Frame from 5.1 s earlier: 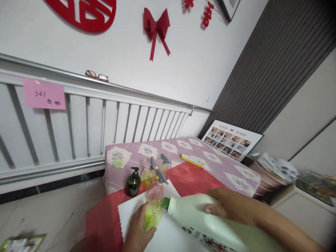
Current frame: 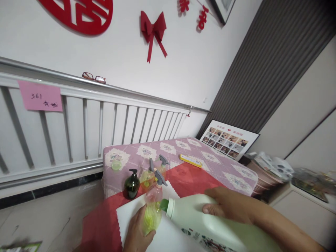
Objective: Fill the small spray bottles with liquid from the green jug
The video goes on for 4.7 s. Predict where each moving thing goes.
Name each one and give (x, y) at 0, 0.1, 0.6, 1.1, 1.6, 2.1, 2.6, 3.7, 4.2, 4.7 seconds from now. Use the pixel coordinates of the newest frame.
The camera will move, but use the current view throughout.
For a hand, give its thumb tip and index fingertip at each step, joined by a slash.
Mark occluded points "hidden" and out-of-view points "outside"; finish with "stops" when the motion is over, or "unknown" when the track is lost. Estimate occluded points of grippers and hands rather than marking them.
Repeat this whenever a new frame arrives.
pale green detergent jug: hidden hidden (218, 226) (219, 226) (220, 240) (223, 240) (222, 237) (223, 236) (223, 236) (222, 244)

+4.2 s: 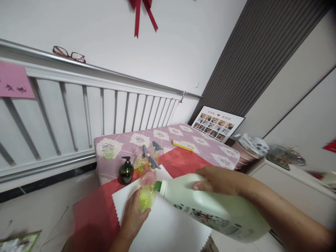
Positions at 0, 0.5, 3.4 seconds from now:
pale green detergent jug: (213, 206) (211, 212) (186, 197)
ribbed yellow-green bottle: (146, 199) (145, 198) (148, 224)
left hand: (145, 207)/(140, 188) (145, 207)/(137, 187) (143, 239)/(139, 207)
right hand: (193, 185)/(201, 187) (200, 196)/(200, 193) (199, 203)/(194, 191)

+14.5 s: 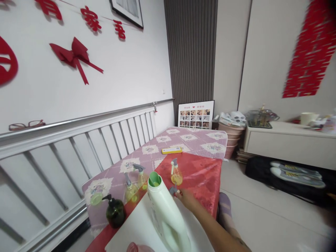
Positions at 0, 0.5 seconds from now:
grey and pink spray head: (174, 191) (178, 196)
right hand: (175, 193)/(176, 192) (185, 199)/(184, 195)

